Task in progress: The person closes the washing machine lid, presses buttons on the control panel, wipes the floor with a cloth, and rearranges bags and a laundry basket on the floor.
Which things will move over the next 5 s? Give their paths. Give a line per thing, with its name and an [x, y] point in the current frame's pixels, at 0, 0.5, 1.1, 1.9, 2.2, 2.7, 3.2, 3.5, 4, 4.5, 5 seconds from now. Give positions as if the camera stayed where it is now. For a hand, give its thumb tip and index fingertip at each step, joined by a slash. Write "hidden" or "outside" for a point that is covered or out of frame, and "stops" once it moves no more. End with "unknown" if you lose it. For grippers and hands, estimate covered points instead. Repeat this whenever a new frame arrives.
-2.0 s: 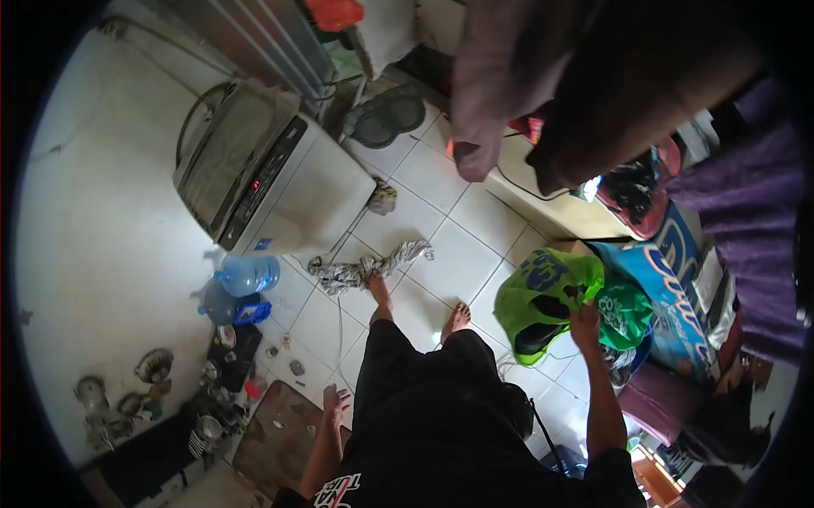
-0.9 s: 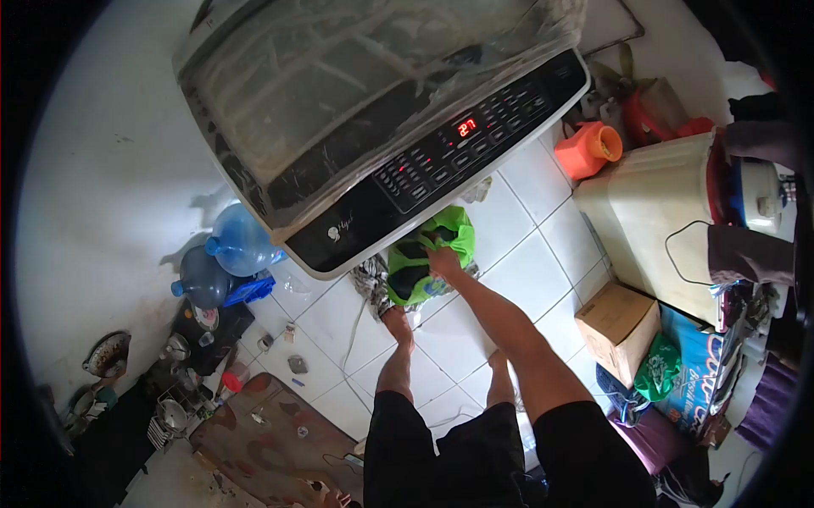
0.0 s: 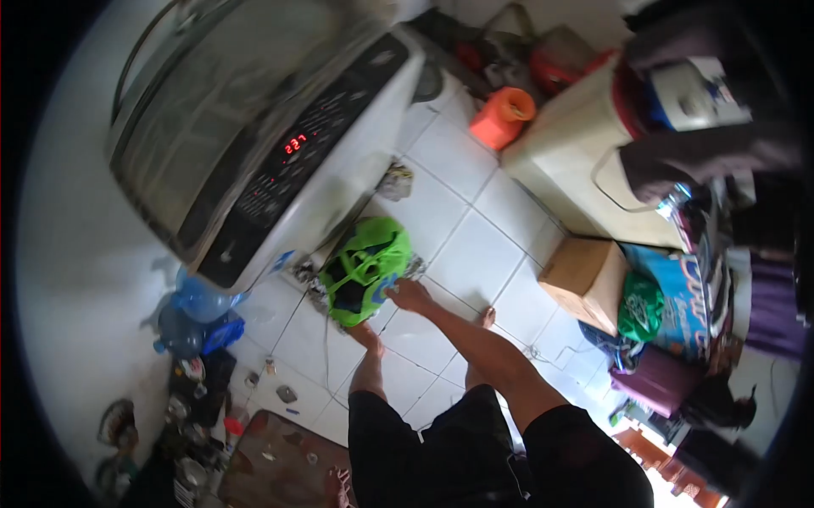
dark green bag with white print: [640, 306] [640, 306] [630, 302] [610, 284] stops
blue laundry basket: [613, 345] [613, 345] [613, 345] [613, 345] [615, 337] [598, 352] [570, 377] [556, 378] [548, 371] [546, 373] [521, 327]
bundle of grey and brown laundry: hidden [625, 345] [625, 345] [625, 345] [627, 338] [612, 352] [584, 377] [570, 380] [566, 375] [571, 373] [550, 335]
left hand: [336, 463]/[335, 463] [329, 379]/[316, 371] [457, 366]/[444, 347] [381, 359]/[374, 342] [412, 373]/[408, 355] [378, 370]/[369, 349] [408, 370]/[393, 356] [397, 354]/[388, 340] [566, 353]/[560, 341] [559, 356]/[557, 348] [527, 321]/[519, 314]
right hand: [386, 289]/[398, 284] [607, 333]/[602, 333] [633, 319]/[630, 318] [617, 364]/[613, 366] [616, 351]/[606, 352] [600, 370]/[594, 371] [553, 382]/[556, 381] [543, 384]/[543, 385] [548, 398]/[536, 390] [574, 414]/[567, 414] [575, 360]/[570, 365]

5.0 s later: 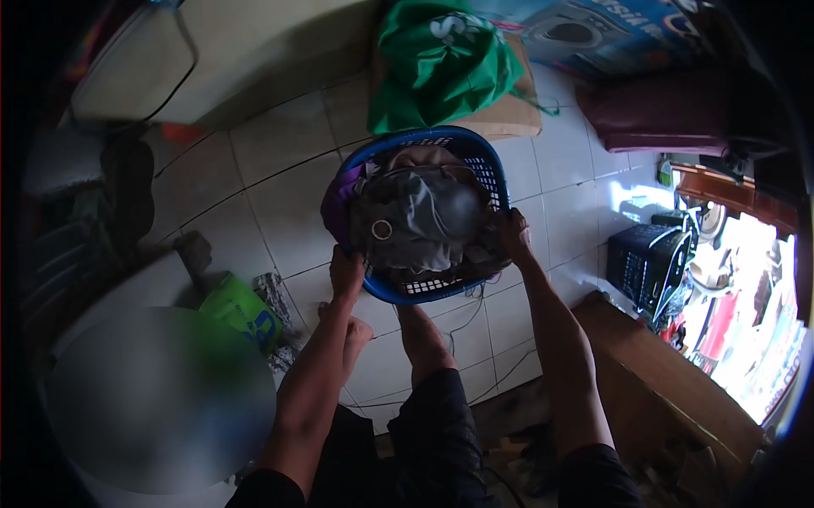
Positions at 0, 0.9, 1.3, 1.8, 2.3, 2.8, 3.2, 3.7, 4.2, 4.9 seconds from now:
lime green tote bag: [239, 317] [239, 317] [239, 317] [241, 331] [250, 342] [248, 354] [235, 357] [249, 355] [247, 366] [232, 377]
blue laundry basket: [422, 215] [185, 270] [194, 274] [206, 282] [222, 291] [227, 281] [224, 285] [223, 288] [253, 286] [290, 354]
bundle of grey and brown laundry: [422, 218] [179, 276] [188, 283] [204, 294] [217, 301] [221, 291] [218, 296] [215, 299] [244, 294] [279, 357]
left hand: [357, 247]/[347, 245] [194, 305]/[192, 307] [216, 354]/[201, 368] [238, 371]/[237, 373] [253, 384]/[256, 385] [260, 412]/[250, 410] [240, 390]/[229, 386] [234, 385]/[233, 385] [222, 396]/[223, 396] [205, 403]/[204, 401]
right hand: [500, 209]/[504, 216] [233, 205]/[249, 203] [245, 238]/[258, 236] [254, 258]/[256, 252] [271, 288]/[274, 285] [274, 287]/[281, 282] [269, 295]/[278, 288] [264, 308]/[274, 295] [288, 326]/[299, 317] [288, 410]/[293, 414]

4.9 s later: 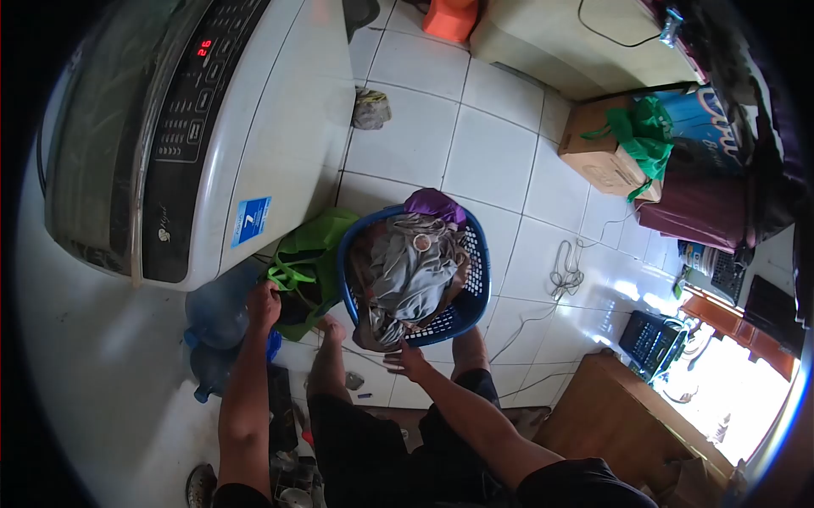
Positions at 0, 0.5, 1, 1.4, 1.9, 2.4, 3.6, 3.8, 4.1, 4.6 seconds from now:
bundle of grey and brown laundry: [407, 273] [402, 277] [400, 271] [398, 290] stops
left hand: [271, 290]/[272, 286] [418, 314]/[393, 292] [419, 306]/[387, 291] [437, 414]/[420, 415] [455, 376]/[438, 376] [447, 316]/[444, 311] [449, 461]/[451, 446] [438, 460]/[439, 445] [415, 466]/[411, 450] [455, 441]/[457, 426]
right hand: [401, 335]/[396, 340] [435, 268]/[427, 254] [445, 280]/[443, 272] [534, 233]/[540, 213] [487, 48]/[488, 31] [477, 30]/[484, 34] [656, 262]/[643, 250] [660, 277]/[650, 274] [674, 284]/[665, 287] [661, 164]/[651, 168]

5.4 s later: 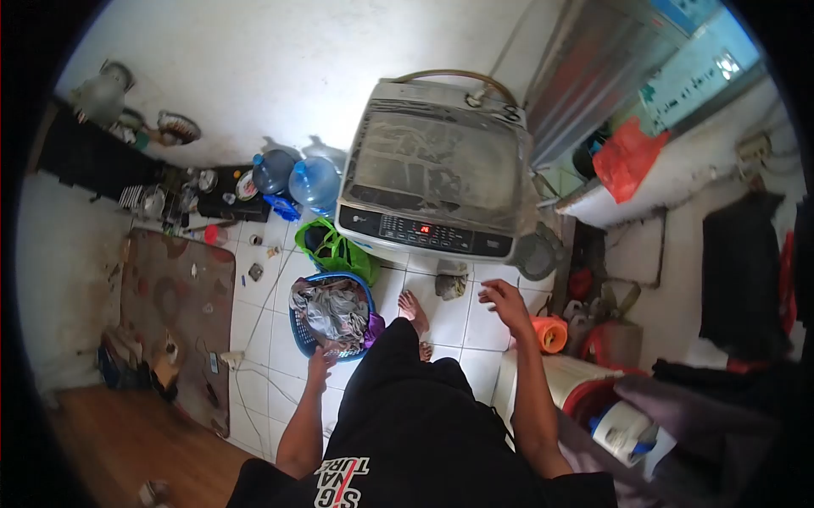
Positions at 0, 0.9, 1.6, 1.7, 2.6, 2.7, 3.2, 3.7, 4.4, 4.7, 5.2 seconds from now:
blue laundry basket: [333, 317] [333, 317] [333, 317] [333, 317] [333, 317] [333, 317] [326, 315] [324, 315] [310, 307] stops
bundle of grey and brown laundry: [331, 312] [331, 312] [331, 312] [331, 312] [341, 316] [354, 321] [328, 314] [326, 319] [310, 309] stops
left hand: [321, 345]/[332, 347] [346, 304]/[349, 299] [365, 323]/[353, 339] [350, 310]/[329, 329] [341, 331]/[331, 332] [346, 345]/[342, 345] [329, 339]/[311, 340] [318, 351]/[314, 357] [293, 340]/[282, 342] [295, 341]/[289, 348] [371, 365]/[362, 373]
right hand: [491, 287]/[486, 283] [455, 205]/[452, 202] [393, 293]/[388, 292] [389, 300]/[385, 298] [329, 276]/[330, 267] [326, 265]/[323, 253] [336, 268]/[334, 262] [338, 263]/[341, 262] [340, 268]/[337, 265] [336, 270]/[328, 260] [404, 320]/[408, 321]

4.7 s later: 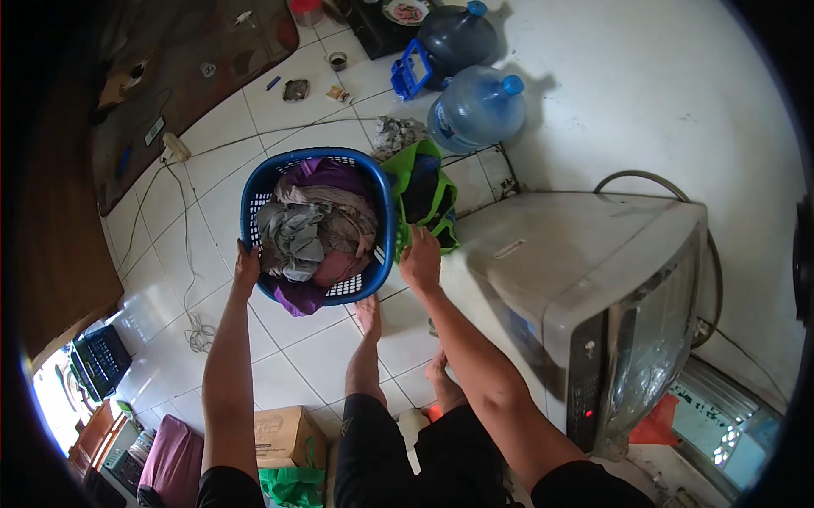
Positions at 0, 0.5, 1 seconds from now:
lime green tote bag: [421, 196] [412, 209] [412, 209]
bundle of grey and brown laundry: [314, 231] [325, 244] [325, 244]
left hand: [257, 244]/[240, 237] [329, 384]/[307, 374] [372, 470]/[371, 458]
right hand: [408, 244]/[415, 221] [451, 437]/[447, 431] [587, 496]/[583, 485]

